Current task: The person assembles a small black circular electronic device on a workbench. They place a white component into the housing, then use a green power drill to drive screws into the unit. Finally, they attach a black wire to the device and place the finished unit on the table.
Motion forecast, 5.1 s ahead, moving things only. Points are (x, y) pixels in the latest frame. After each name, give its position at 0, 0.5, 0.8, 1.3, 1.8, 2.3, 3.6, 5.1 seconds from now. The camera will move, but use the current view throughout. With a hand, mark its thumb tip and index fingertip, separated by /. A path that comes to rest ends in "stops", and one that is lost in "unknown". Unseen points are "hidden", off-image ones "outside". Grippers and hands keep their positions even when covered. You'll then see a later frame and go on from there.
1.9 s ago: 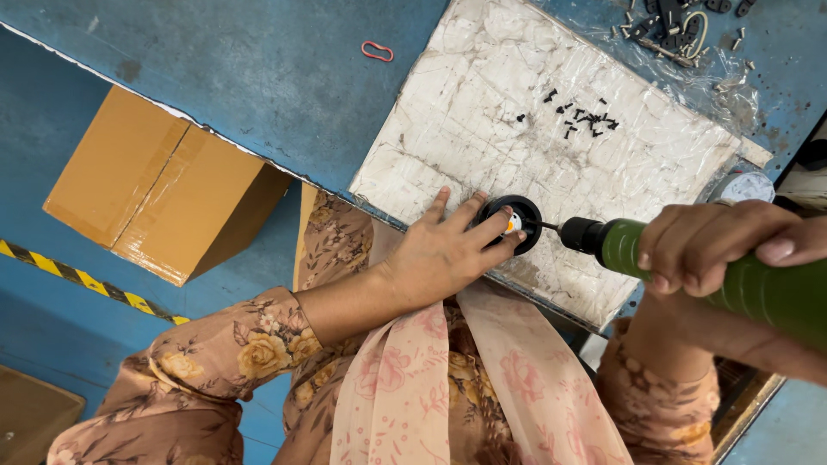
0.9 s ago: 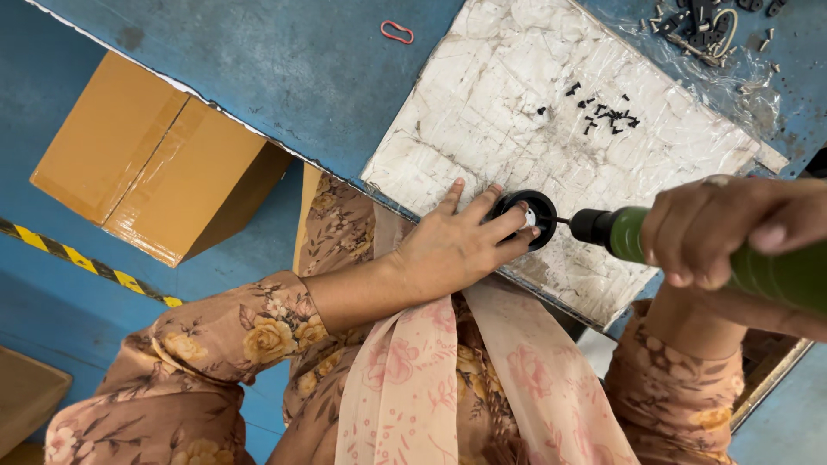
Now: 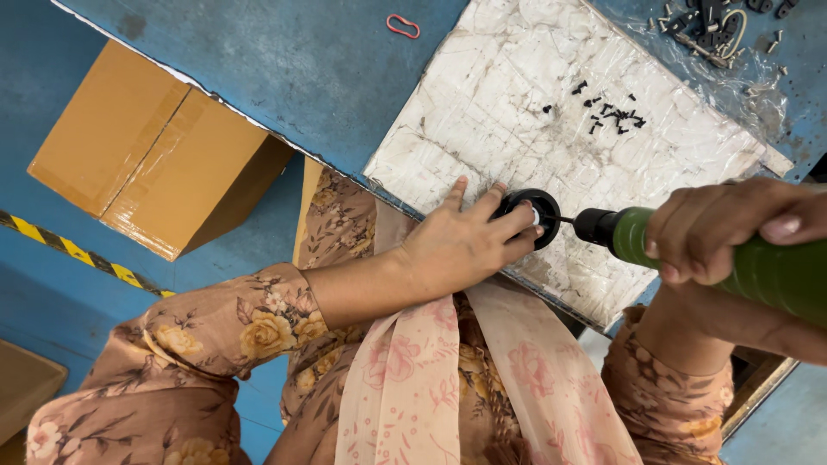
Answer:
green power drill: (704, 252) (697, 247) (702, 249) (722, 245) (750, 279) (735, 325) (699, 343) (681, 346)
left hand: (502, 248)/(528, 232) (500, 248)/(524, 235) (503, 248)/(525, 234) (502, 245)/(529, 229) (493, 232)/(521, 228) (497, 248)/(519, 234) (504, 258)/(516, 222) (467, 250)/(488, 243)
right hand: outside/(766, 228) outside/(746, 218) outside/(751, 223) outside/(751, 218) outside/(816, 313) (758, 363)/(788, 364) (746, 399)/(756, 394) (706, 401)/(735, 397)

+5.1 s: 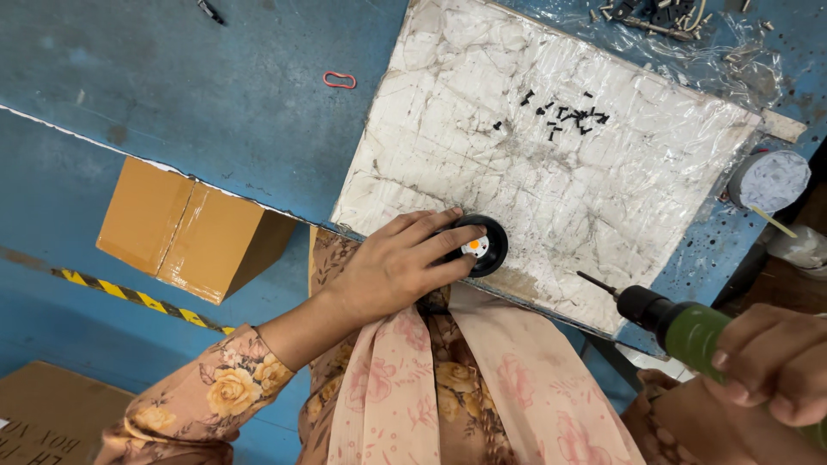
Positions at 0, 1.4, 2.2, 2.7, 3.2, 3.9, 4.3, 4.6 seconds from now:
green power drill: (717, 346) (773, 277) (771, 304) (764, 316) (733, 313) (702, 315) (696, 303) (693, 302)
small black screw: hidden hidden hidden (549, 219) (539, 234) (503, 239) hidden hidden
left hand: (443, 271)/(463, 262) (504, 231)/(518, 203) (559, 197)/(556, 185) (544, 216)/(548, 181) (540, 230)/(554, 196) (494, 238)/(514, 218) (475, 263)/(499, 244) (465, 250)/(491, 244)
right hand: (751, 410)/(786, 406) outside outside (780, 398)/outside outside outside/(765, 301) outside/(758, 278) outside/(758, 285)

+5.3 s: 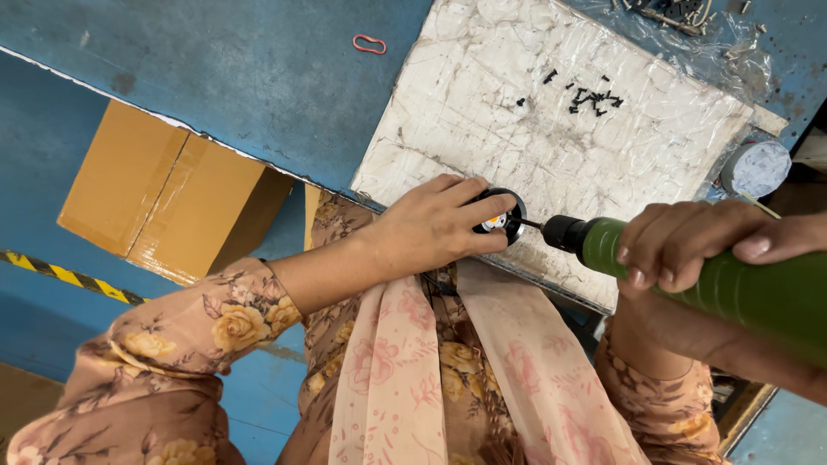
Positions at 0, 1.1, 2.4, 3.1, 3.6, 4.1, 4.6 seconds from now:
green power drill: (685, 269) (681, 271) (698, 307) (718, 321) (688, 330) (682, 336) (675, 329)
round black LED housing with wire: (498, 217) (498, 217) hidden (500, 202) (488, 208) (484, 204) (486, 200)
left hand: (476, 238)/(491, 239) (468, 236)/(495, 232) (482, 231)/(471, 228) (469, 179)/(460, 164) (434, 211)/(432, 198) (448, 214)/(445, 199) (474, 221)/(472, 208)
right hand: outside/(747, 250) outside/(739, 240) (713, 344)/(753, 339) (773, 384)/(773, 360) (748, 373)/(741, 379) (719, 383)/(720, 386) (714, 385)/(719, 384)

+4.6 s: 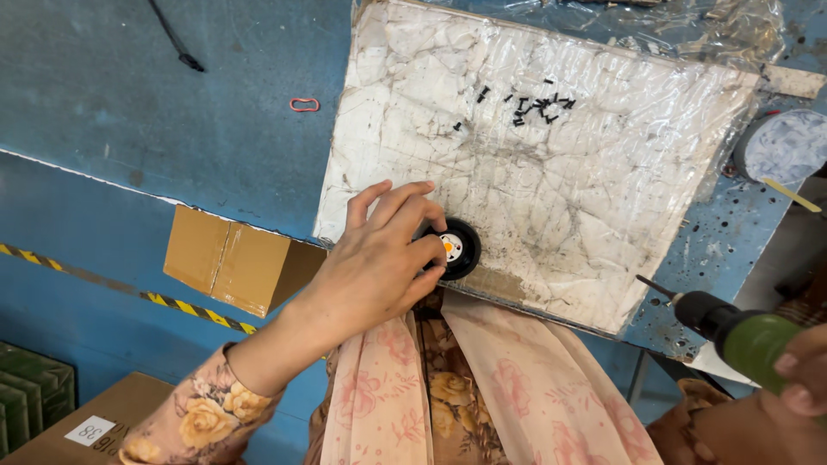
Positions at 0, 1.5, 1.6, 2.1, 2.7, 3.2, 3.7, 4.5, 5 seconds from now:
green power drill: (756, 346) (613, 384) (602, 383) (582, 376) (498, 425) (603, 380) (637, 338) (575, 337) (523, 364)
round black LED housing with wire: (450, 248) (465, 250) (465, 251) (463, 252) (471, 260) (453, 261) stops
left hand: (438, 274)/(433, 260) (445, 286)/(459, 258) (445, 288)/(459, 258) (447, 284)/(468, 268) (448, 286)/(462, 270) (461, 310)/(453, 244) (467, 300)/(445, 226) (460, 294)/(435, 228) (463, 302)/(438, 234)
right hand: (817, 422)/(824, 421) (640, 443)/(661, 443) outside/(665, 446) outside/(657, 422) outside outside/(669, 406) outside/(737, 351) (710, 451)/(632, 361) (567, 434)/(553, 360)

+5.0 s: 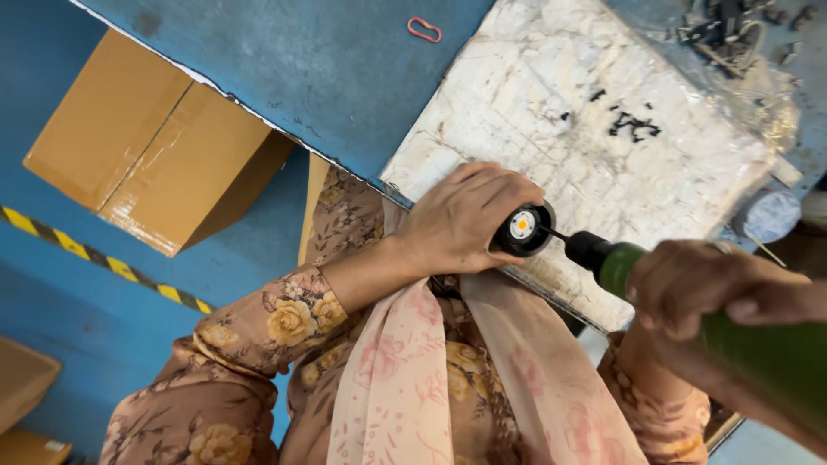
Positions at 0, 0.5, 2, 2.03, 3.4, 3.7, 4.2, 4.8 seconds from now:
green power drill: (691, 307) (717, 277) (681, 263) (679, 264) (710, 334) (707, 334) (705, 306) (687, 339)
left hand: (522, 270)/(539, 198) (518, 279)/(551, 194) (515, 266)/(541, 182) (514, 266)/(541, 183) (536, 267)/(550, 198) (538, 265)/(551, 198) (541, 254)/(549, 194) (537, 260)/(549, 197)
right hand: (757, 356)/(723, 306) outside/(811, 296) (733, 311)/(714, 285) (733, 309)/(714, 284) outside/(799, 356) outside/(807, 357) outside/(789, 332) (685, 391)/(736, 378)

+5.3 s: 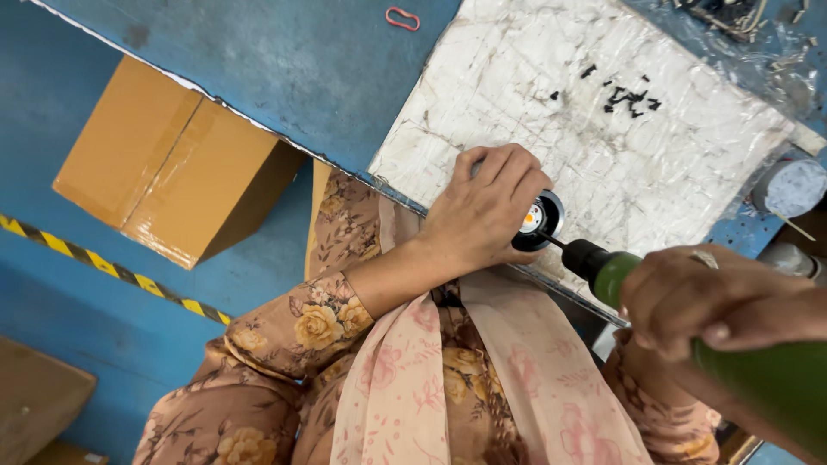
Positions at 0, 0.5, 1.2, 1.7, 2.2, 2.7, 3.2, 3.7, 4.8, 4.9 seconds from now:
green power drill: (691, 323) (777, 275) outside outside outside outside outside outside hidden hidden
round black LED housing with wire: (534, 220) (545, 188) (512, 150) (509, 152) (511, 174) (523, 219) (525, 212) (519, 207) stops
left hand: (534, 247)/(544, 186) (572, 247)/(579, 152) (487, 189)/(525, 115) (533, 217)/(569, 214) (512, 147)/(520, 130) (545, 220)/(547, 196) (558, 220)/(550, 203) (526, 222)/(528, 205) (501, 248)/(508, 221) (498, 249)/(508, 224)
right hand: (720, 361)/(693, 323) outside outside outside (552, 231)/(586, 173) (540, 239)/(571, 178) (562, 208)/(575, 189) (569, 203)/(582, 194) (513, 251)/(532, 215) (513, 251)/(529, 215)

